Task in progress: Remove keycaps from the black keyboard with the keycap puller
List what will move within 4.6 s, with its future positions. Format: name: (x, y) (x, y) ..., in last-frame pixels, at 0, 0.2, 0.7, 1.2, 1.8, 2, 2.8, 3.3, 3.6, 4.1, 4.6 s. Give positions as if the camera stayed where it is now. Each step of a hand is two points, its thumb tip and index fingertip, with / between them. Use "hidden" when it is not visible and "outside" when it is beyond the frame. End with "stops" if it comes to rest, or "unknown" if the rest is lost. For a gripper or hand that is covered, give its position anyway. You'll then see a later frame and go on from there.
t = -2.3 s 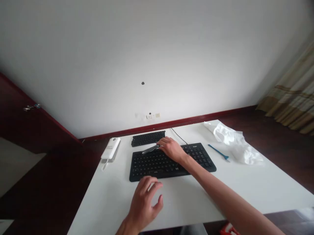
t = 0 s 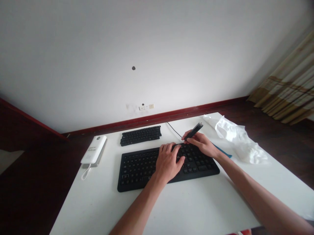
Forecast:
black keycap puller: (193, 132) (193, 131) (191, 133) (191, 132) (192, 132) (192, 132) (190, 133) (192, 132) (190, 134) (188, 134) (190, 137)
left hand: (184, 156)/(182, 146) (184, 156)/(184, 147) (183, 155)/(185, 148) (183, 155)/(181, 145) (179, 151)/(180, 146) stops
right hand: (188, 139)/(184, 138) (188, 139)/(183, 138) (185, 139)/(180, 140) (183, 138)/(183, 138) (183, 138)/(184, 137) (183, 139)/(184, 138) (183, 140)/(183, 139) (184, 140)/(184, 140) (184, 141)/(183, 141) (182, 141)/(182, 142) (182, 143)/(182, 144)

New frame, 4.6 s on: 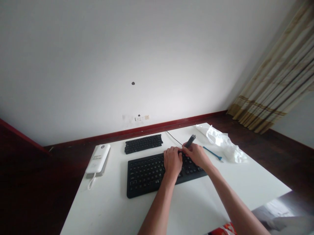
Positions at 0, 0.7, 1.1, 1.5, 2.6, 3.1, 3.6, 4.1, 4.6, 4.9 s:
black keycap puller: (189, 142) (185, 137) (197, 143) (197, 142) (191, 138) (188, 136) (194, 136) (186, 149) (167, 165) (167, 165)
left hand: (180, 153)/(182, 151) (181, 152)/(181, 151) (188, 156)/(184, 149) (185, 156)/(185, 151) (183, 152)/(185, 151) (183, 152)/(186, 151) (183, 153)/(186, 151) (169, 147)/(172, 143) (132, 148)/(134, 147) (122, 148)/(125, 148)
right hand: (184, 147)/(183, 149) (184, 145)/(183, 147) (190, 145)/(189, 144) (189, 146)/(188, 145) (187, 145)/(186, 147) (186, 143)/(187, 145) (192, 142)/(191, 143) (187, 155)/(188, 152) (180, 158)/(177, 156) (185, 152)/(179, 148)

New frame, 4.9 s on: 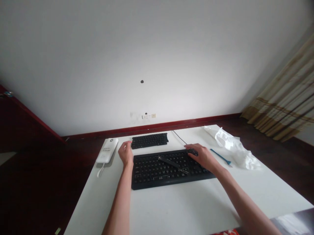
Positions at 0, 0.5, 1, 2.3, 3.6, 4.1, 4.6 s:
small black keycap: hidden hidden hidden (189, 149) (174, 132) stops
right hand: (190, 152)/(185, 147) (188, 152)/(184, 152) (176, 131)/(174, 131) (192, 150)/(189, 150) (175, 132)/(173, 130) stops

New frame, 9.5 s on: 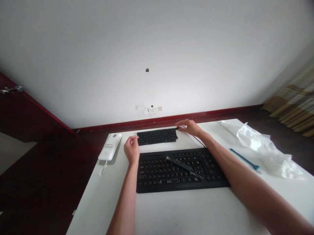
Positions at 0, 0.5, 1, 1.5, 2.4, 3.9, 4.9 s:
black keycap puller: (181, 164) (181, 164) (181, 164) (181, 164) (181, 164) (210, 134) (208, 135)
left hand: (135, 138)/(139, 139) (135, 138)/(139, 139) (135, 139)/(139, 139) (135, 139)/(138, 138) (135, 139)/(139, 139) (137, 139)/(140, 139) (209, 163)/(208, 157)
right hand: (179, 129)/(176, 126) (181, 129)/(177, 126) (184, 129)/(179, 125) (182, 129)/(178, 126) (181, 129)/(176, 126) (221, 132)/(216, 131) (223, 130)/(214, 132)

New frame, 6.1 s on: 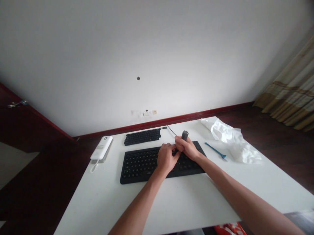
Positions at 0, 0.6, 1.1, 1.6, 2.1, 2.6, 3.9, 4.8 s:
black keycap puller: (184, 140) (188, 133) (191, 133) (189, 134) (185, 135) (186, 136) (190, 133) (192, 136)
left hand: (178, 152)/(177, 151) (178, 151)/(179, 150) (184, 155)/(184, 148) (181, 156)/(184, 150) (178, 152)/(181, 151) (182, 155)/(186, 151) (175, 152)/(179, 153) (180, 155)/(185, 153)
right hand: (175, 137)/(181, 144) (185, 129)/(186, 137) (187, 127)/(188, 135) (184, 128)/(187, 137) (176, 135)/(182, 142) (177, 135)/(185, 141) (187, 127)/(184, 133) (184, 132)/(188, 138)

